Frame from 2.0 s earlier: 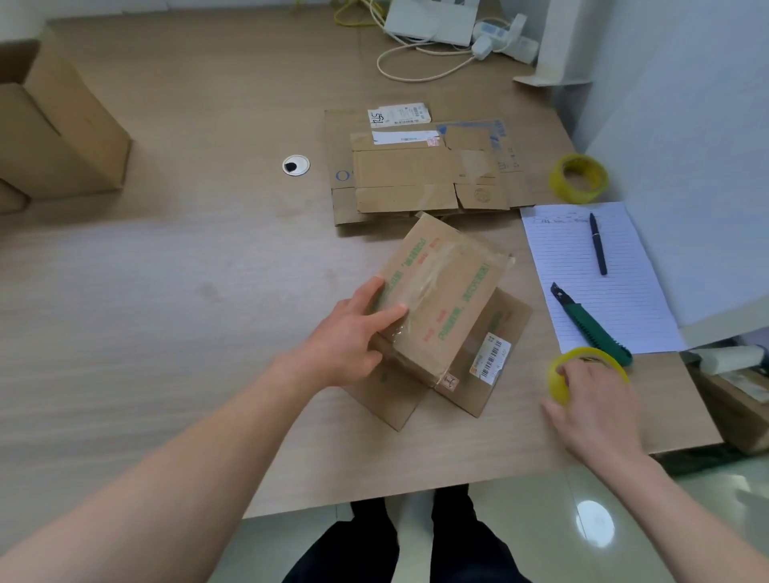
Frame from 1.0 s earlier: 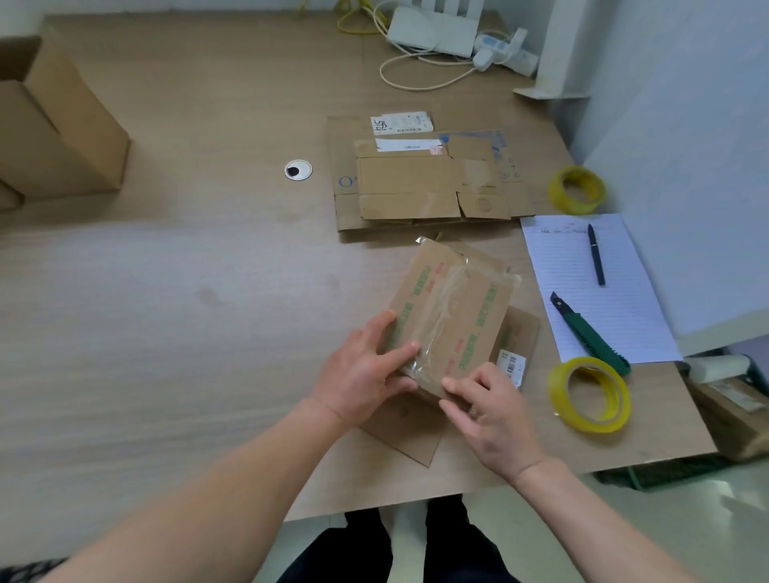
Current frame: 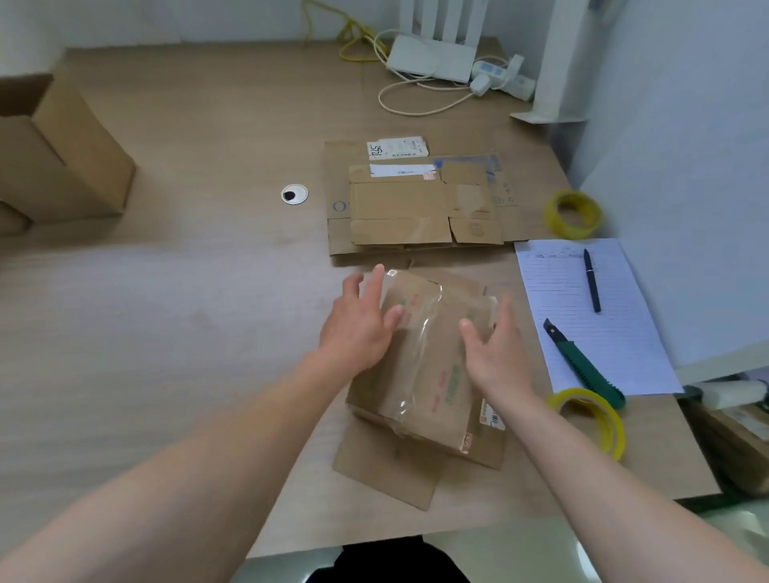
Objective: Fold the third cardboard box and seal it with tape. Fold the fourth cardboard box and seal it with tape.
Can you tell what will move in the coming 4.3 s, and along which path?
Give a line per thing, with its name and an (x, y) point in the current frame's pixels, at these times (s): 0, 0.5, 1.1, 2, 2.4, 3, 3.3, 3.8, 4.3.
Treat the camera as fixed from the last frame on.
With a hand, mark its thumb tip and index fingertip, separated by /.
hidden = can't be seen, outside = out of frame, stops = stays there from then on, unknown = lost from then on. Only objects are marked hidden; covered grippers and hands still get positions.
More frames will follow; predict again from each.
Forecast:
cardboard box with green and red print: (421, 370) (410, 380) (408, 300) (336, 359) (236, 336) (37, 312) (27, 315) (7, 302) outside
left hand: (398, 302)/(377, 265) (421, 310)/(385, 271) (259, 195)/(341, 231) (214, 365)/(218, 327) (21, 355)/(30, 347) outside outside outside (145, 245)/(151, 226)
right hand: (465, 318)/(498, 292) (449, 320)/(467, 306) (552, 228)/(487, 244) (314, 343)/(305, 344) (183, 303)/(177, 310) outside outside outside/(10, 267) (222, 251)/(243, 243)

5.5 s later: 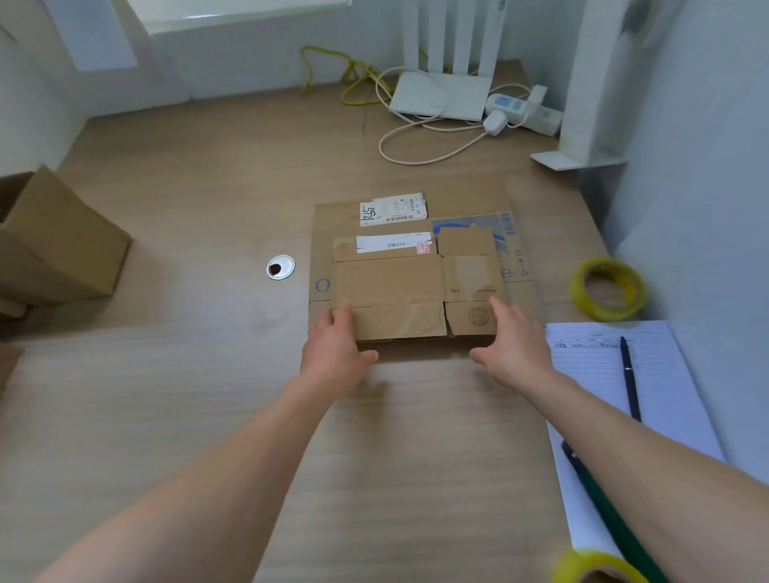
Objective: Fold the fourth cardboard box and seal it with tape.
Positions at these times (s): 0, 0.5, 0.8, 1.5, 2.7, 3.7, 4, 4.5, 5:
small cardboard box with barcode: (416, 286) (407, 296) (389, 385) (406, 559) (426, 542) (420, 562) (419, 567) (405, 580) outside
yellow tape roll: (597, 570) (597, 570) (597, 570) (597, 570) (597, 570) (597, 570) outside outside outside
left hand: (373, 349)/(350, 313) (323, 350)/(327, 312) (218, 425)/(243, 415) outside outside/(336, 518) outside/(416, 545) outside/(417, 545) outside/(391, 517) (380, 568)/(406, 572)
right hand: (475, 351)/(494, 298) (463, 329)/(457, 331) (458, 470)/(461, 466) outside outside/(492, 579) outside/(541, 580) outside outside outside

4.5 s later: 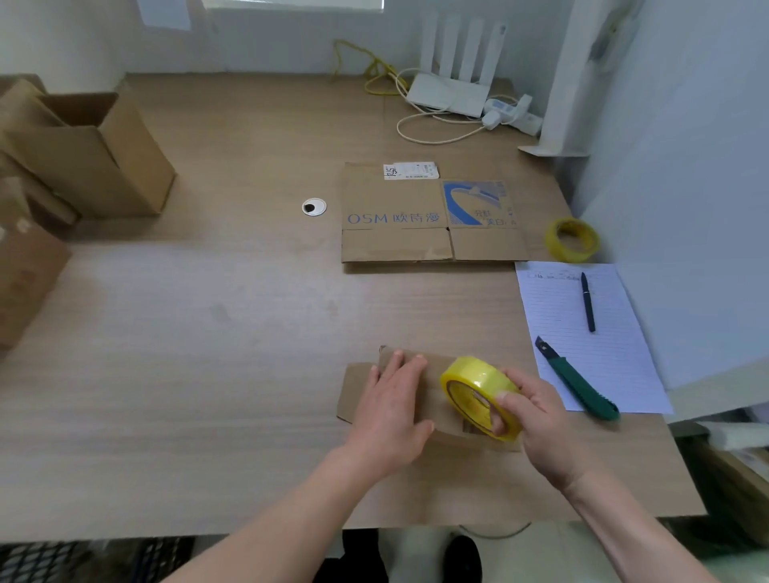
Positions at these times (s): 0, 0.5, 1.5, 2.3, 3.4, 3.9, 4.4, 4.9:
small cardboard box with barcode: (430, 399) (425, 404) (425, 404) (428, 409) (437, 397) (441, 397) (437, 397) (433, 379)
yellow tape roll: (482, 398) (472, 395) (449, 388) (418, 377) (502, 384) (557, 410) (546, 424) (542, 436)
left hand: (433, 415)/(423, 352) (424, 363)/(441, 368) (372, 361)/(376, 375) (362, 383)/(368, 393) (369, 367)/(376, 369) (368, 366)/(374, 367) (371, 368)/(362, 358) (493, 437)/(472, 360)
right hand: (492, 395)/(478, 398) (483, 398)/(479, 405) (449, 397)/(465, 403) (425, 366)/(440, 388) (477, 365)/(527, 376) (532, 395)/(572, 402) (510, 402)/(544, 412) (511, 409)/(511, 394)

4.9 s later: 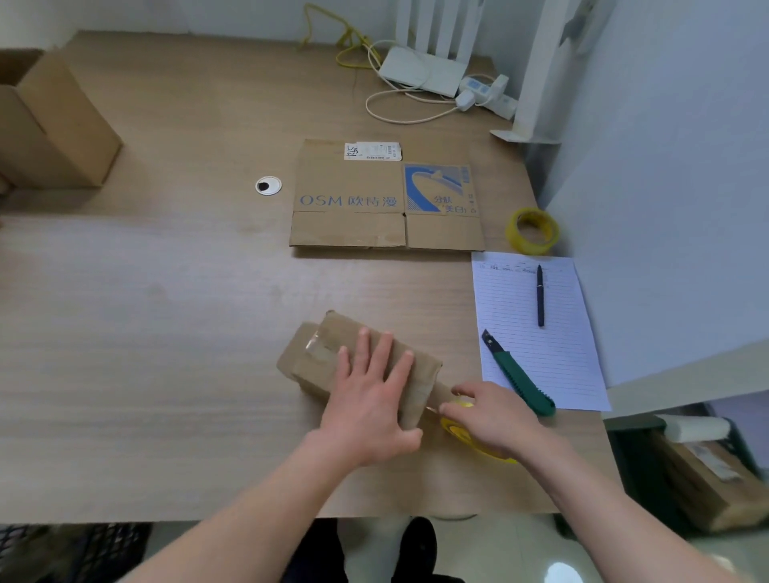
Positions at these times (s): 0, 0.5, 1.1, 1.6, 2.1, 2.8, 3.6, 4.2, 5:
small cardboard box with barcode: (370, 370) (376, 327) stops
yellow tape roll: (473, 432) (404, 447) (404, 443) (404, 437) (404, 440) (403, 445) (400, 452) (418, 406) (458, 406)
green utility knife: (518, 374) (518, 374) (518, 374) (510, 360) (465, 387) (487, 382) (532, 373) stops
left hand: (418, 432)/(408, 352) (360, 388)/(361, 382) (399, 404)/(404, 398) (395, 391)/(397, 395) (398, 389)/(399, 394) (398, 394)/(401, 402) (403, 399)/(402, 409) (426, 346)/(431, 356) (362, 343)/(384, 364)
right hand: (440, 404)/(449, 388) (392, 402)/(395, 415) (410, 397)/(400, 412) (515, 388)/(520, 366) (473, 408)/(451, 387) (498, 392)/(484, 374) (390, 377)/(390, 367) (415, 392)/(413, 341) (432, 359)/(428, 376)

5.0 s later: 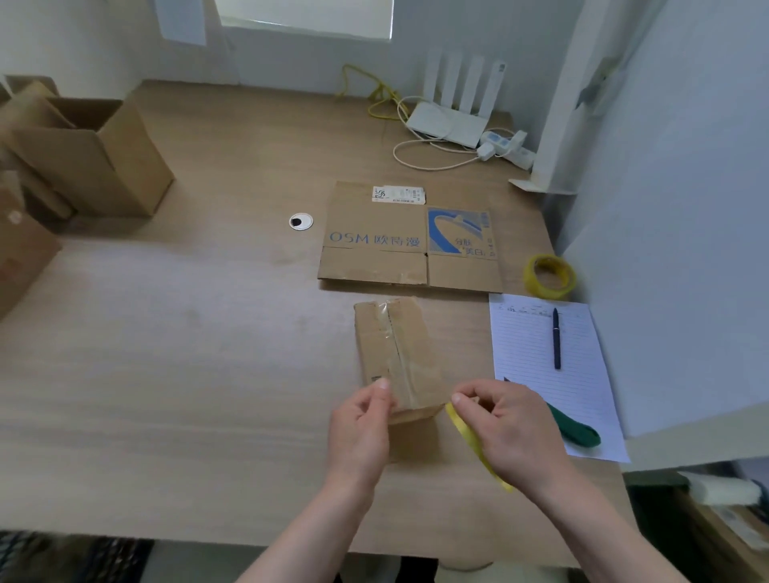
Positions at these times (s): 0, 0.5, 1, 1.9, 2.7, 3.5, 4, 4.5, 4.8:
small cardboard box with barcode: (399, 358) (399, 358) (399, 358) (399, 358) (394, 352) (418, 364) (417, 364) (418, 355) (418, 355)
yellow tape roll: (477, 445) (484, 453) (492, 490) (467, 384) (459, 381) (428, 432) (433, 447) (454, 454) (453, 459)
green utility knife: (562, 422) (562, 422) (562, 422) (562, 422) (562, 422) (562, 422) (562, 422) (562, 422) (539, 407)
left hand: (387, 377)/(406, 399) (440, 416)/(446, 421) (417, 449)/(422, 456) (375, 414)/(374, 404) (372, 402)/(355, 389) (361, 360)/(350, 378) (408, 408)/(412, 425) (429, 430)/(421, 427) (427, 432)/(420, 430)
right hand: (453, 397)/(449, 413) (452, 417)/(448, 427) (490, 485)/(450, 437) (442, 401)/(441, 380) (436, 392)/(424, 361) (406, 434)/(424, 384) (412, 440)/(423, 383) (452, 426)/(436, 384) (554, 428)/(548, 399)

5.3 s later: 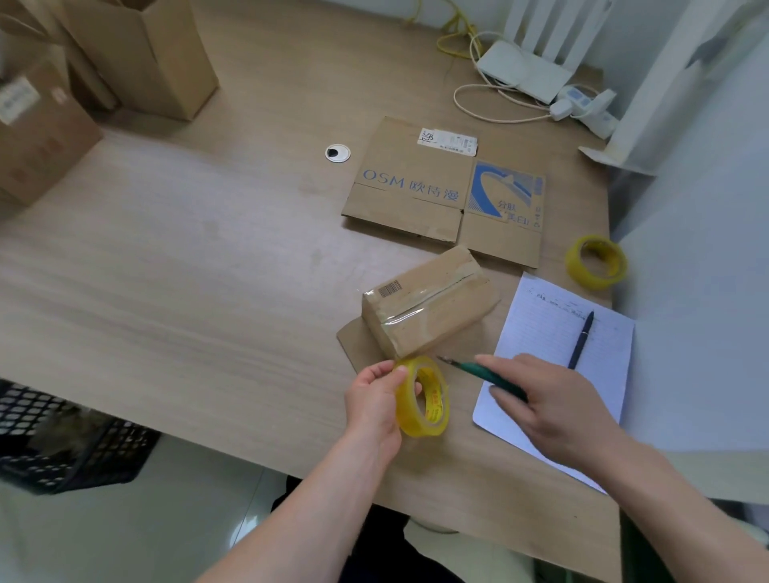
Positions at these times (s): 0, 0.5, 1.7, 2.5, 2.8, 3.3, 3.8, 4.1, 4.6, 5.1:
yellow tape roll: (422, 397) (416, 403) (422, 405) (422, 403) (418, 404) (395, 423) (400, 406) (410, 395) (481, 401) (482, 417)
green utility knife: (487, 375) (457, 369) (415, 302) (446, 354) (435, 353) (508, 353) (529, 384) stops
left hand: (406, 370)/(398, 365) (400, 370)/(397, 363) (410, 369)/(411, 366) (408, 363)/(410, 365) (406, 357)/(408, 365) (394, 374)/(388, 380) (412, 384)/(415, 376) (413, 391)/(427, 371) (367, 315)/(384, 275) (379, 320)/(399, 300)
right hand: (494, 390)/(472, 361) (462, 373)/(439, 351) (412, 323)/(409, 293) (461, 354)/(427, 335) (460, 349)/(429, 338) (521, 369)/(501, 356) (417, 376)/(422, 360) (413, 379)/(417, 392) (464, 428)/(471, 426) (404, 349)/(411, 328)

